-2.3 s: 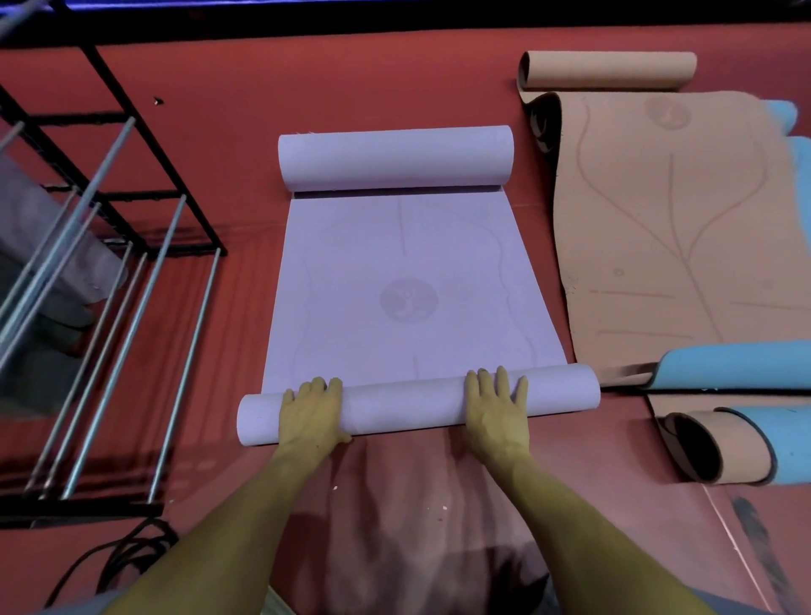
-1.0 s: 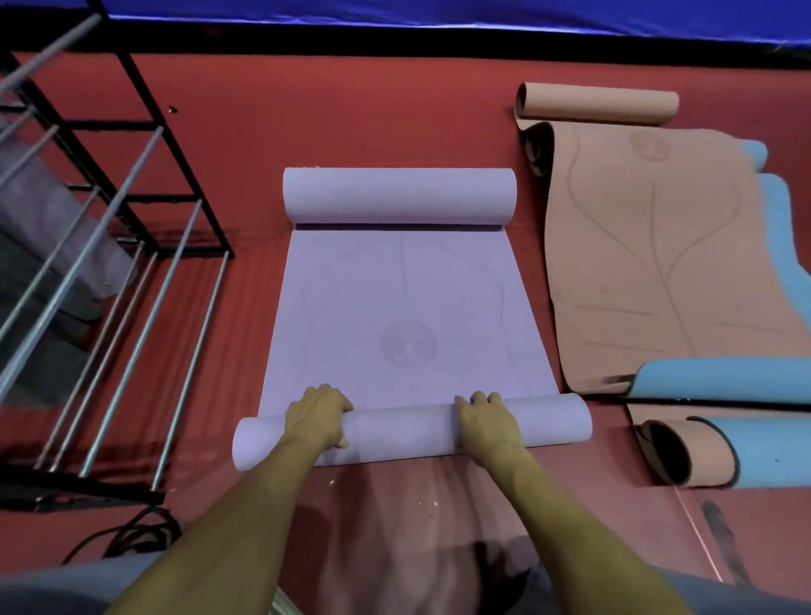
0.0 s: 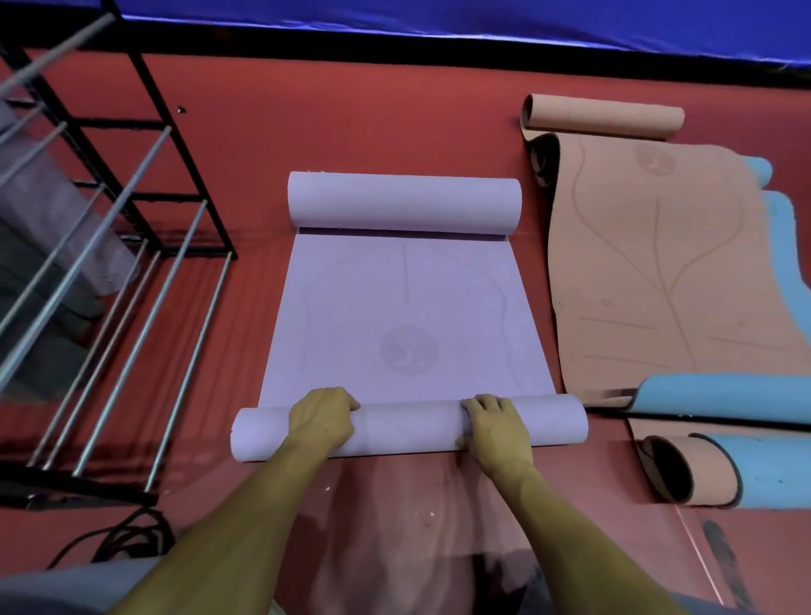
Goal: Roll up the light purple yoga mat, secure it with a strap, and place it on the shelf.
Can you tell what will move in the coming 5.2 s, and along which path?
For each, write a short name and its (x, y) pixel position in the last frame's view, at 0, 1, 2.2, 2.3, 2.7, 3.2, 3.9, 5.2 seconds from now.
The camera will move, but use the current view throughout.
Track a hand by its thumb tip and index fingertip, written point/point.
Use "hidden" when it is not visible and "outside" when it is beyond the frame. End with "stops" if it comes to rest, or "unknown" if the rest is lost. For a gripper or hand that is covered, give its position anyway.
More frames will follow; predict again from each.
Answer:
light purple yoga mat: (407, 325) (407, 314) (406, 343) (406, 341) (406, 339) (405, 334) (405, 329) (406, 328)
left hand: (333, 415)/(359, 399) (355, 443)/(355, 381) (355, 469)/(355, 419) (355, 462)/(354, 420) (355, 442)/(358, 406) (350, 422)/(359, 398) (344, 401)/(360, 390) (346, 440)/(358, 394)
right hand: (468, 440)/(470, 410) (454, 437)/(472, 377) (473, 453)/(478, 407) (473, 450)/(483, 402) (470, 433)/(479, 396) (471, 417)/(469, 389) (456, 418)/(467, 390) (460, 427)/(469, 384)

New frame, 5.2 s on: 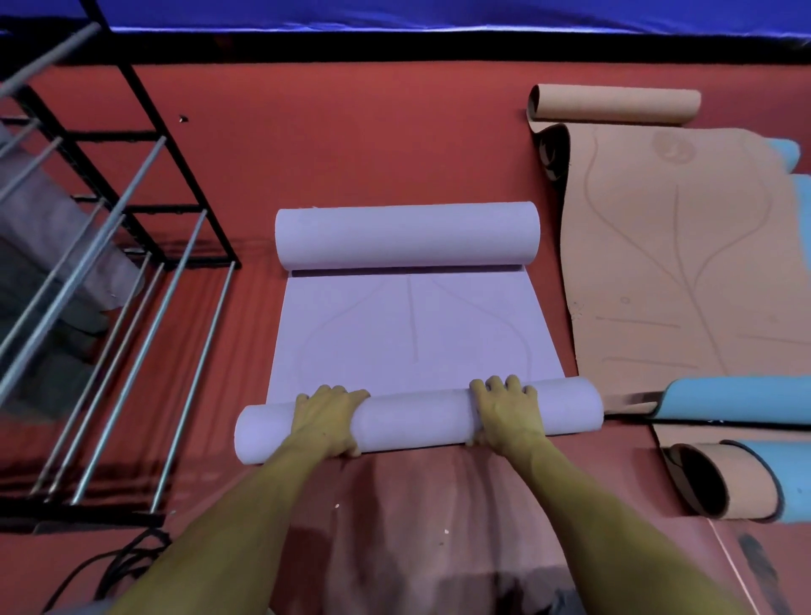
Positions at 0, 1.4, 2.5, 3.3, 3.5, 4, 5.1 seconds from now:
light purple yoga mat: (413, 335) (413, 350) (413, 339) (413, 333) (413, 343) (413, 380) (411, 362)
left hand: (355, 455)/(365, 405) (371, 429)/(379, 399) (371, 443)/(361, 395) (342, 431)/(350, 381) (349, 442)/(353, 387) (354, 485)/(362, 403) (357, 428)/(360, 385)
right hand: (474, 438)/(481, 392) (466, 432)/(475, 396) (456, 430)/(473, 384) (498, 417)/(485, 371) (495, 422)/(485, 383) (492, 459)/(489, 411) (458, 439)/(474, 390)

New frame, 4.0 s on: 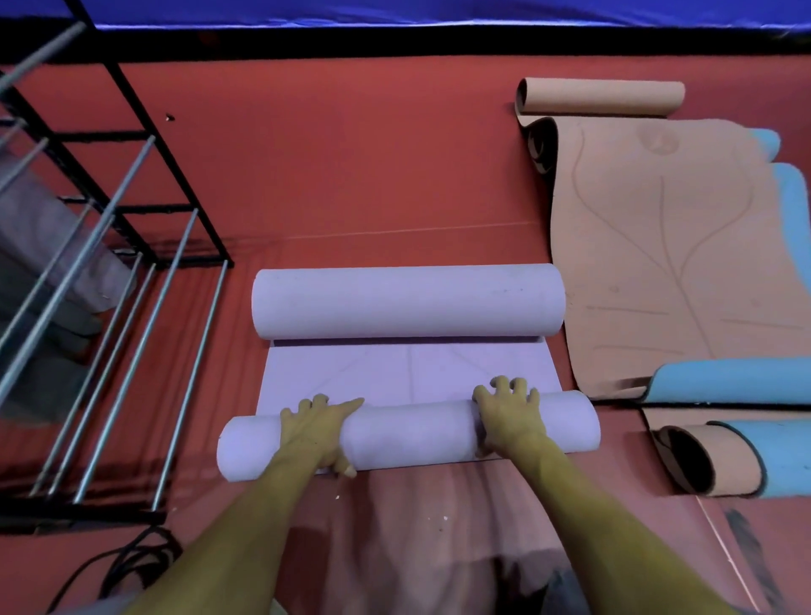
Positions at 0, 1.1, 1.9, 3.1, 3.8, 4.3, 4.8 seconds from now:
light purple yoga mat: (409, 373) (407, 355) (408, 347) (408, 339) (418, 404) (409, 360) (412, 374)
left hand: (354, 477)/(359, 397) (355, 421)/(358, 379) (351, 389)/(352, 374) (363, 415)/(349, 359) (360, 472)/(358, 425) (365, 475)/(367, 421) (366, 451)/(365, 392)
right hand: (488, 448)/(484, 401) (455, 429)/(469, 382) (443, 402)/(469, 365) (469, 404)/(468, 352) (423, 436)/(460, 392) (438, 465)/(442, 392) (431, 456)/(440, 393)

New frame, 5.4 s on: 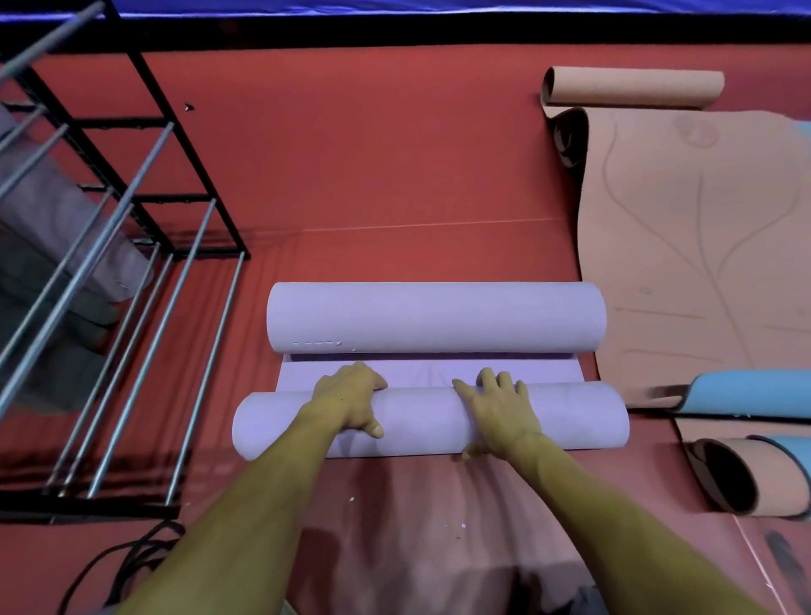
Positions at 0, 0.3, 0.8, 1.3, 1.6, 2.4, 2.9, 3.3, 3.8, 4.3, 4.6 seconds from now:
light purple yoga mat: (433, 377) (434, 383) (433, 377) (430, 365) (428, 364) (428, 352) (427, 344) (428, 345) (429, 342) (428, 351) (429, 353)
left hand: (379, 435)/(384, 395) (390, 448)/(388, 392) (397, 438)/(389, 378) (407, 418)/(391, 360) (408, 407)/(389, 361) (404, 413)/(391, 344) (404, 397)/(387, 344) (404, 386)/(387, 337) (394, 400)/(383, 338) (395, 417)/(388, 348) (398, 416)/(398, 345)
right hand: (460, 460)/(460, 378) (460, 443)/(469, 381) (464, 442)/(469, 370) (462, 424)/(474, 353) (464, 425)/(475, 360) (465, 417)/(473, 341) (465, 395)/(472, 335) (457, 392)/(467, 332) (464, 402)/(473, 328) (475, 408)/(470, 342) (463, 410)/(464, 337)

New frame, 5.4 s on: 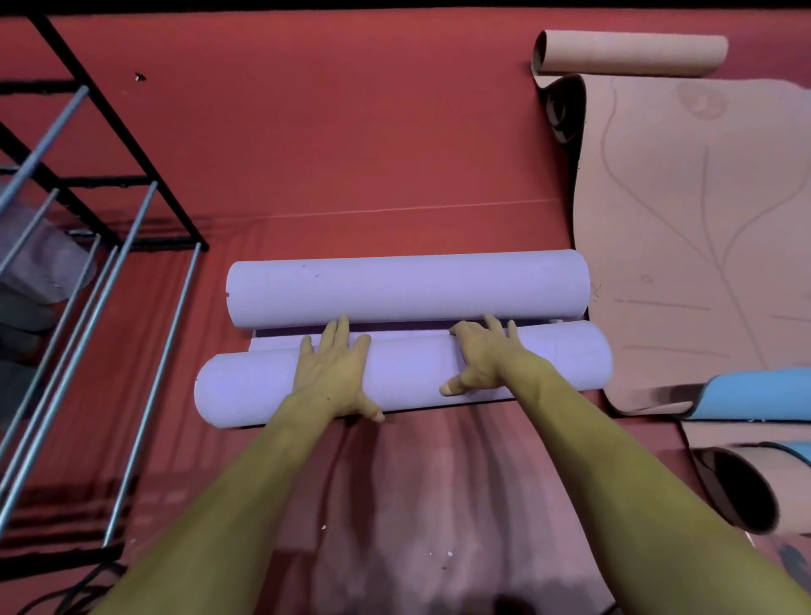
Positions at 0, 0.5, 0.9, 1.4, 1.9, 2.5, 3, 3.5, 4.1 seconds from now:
light purple yoga mat: (405, 347) (408, 367) (406, 360) (408, 351) (409, 346) (410, 352) (413, 365) (412, 359) (412, 351)
left hand: (384, 415)/(365, 335) (376, 433)/(374, 373) (385, 411)/(377, 344) (395, 416)/(375, 335) (391, 404)/(374, 316) (378, 418)/(376, 352) (381, 430)/(378, 344) (379, 415)/(378, 340) (390, 422)/(380, 347)
right hand: (442, 393)/(458, 335) (447, 432)/(457, 355) (442, 411)/(451, 341) (440, 387)/(453, 337) (435, 405)/(449, 328) (444, 413)/(449, 341) (443, 418)/(451, 348) (441, 417)/(456, 346) (434, 381)/(450, 323)

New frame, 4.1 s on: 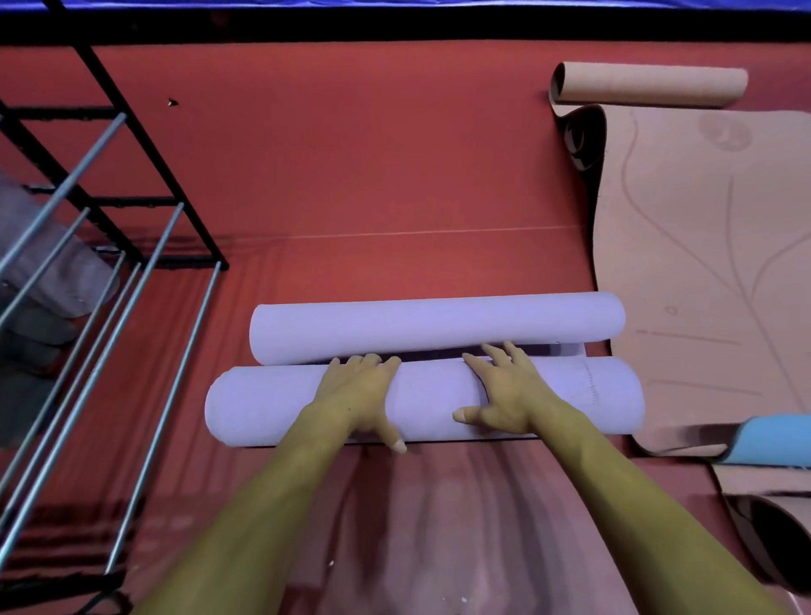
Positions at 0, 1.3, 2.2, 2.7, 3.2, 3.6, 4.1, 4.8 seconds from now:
light purple yoga mat: (428, 379) (419, 386) (419, 378) (420, 387) (419, 376) (419, 368) (419, 399) (419, 377)
left hand: (405, 454)/(396, 374) (400, 417)/(400, 360) (400, 437)/(385, 366) (400, 427)/(385, 356) (396, 378)/(379, 344) (383, 423)/(372, 339) (387, 446)/(382, 369) (394, 415)/(380, 336)
right hand: (451, 412)/(467, 351) (450, 433)/(457, 357) (463, 437)/(466, 356) (462, 427)/(470, 355) (457, 381)/(472, 341) (467, 428)/(475, 339) (478, 442)/(473, 358) (471, 383)/(482, 335)

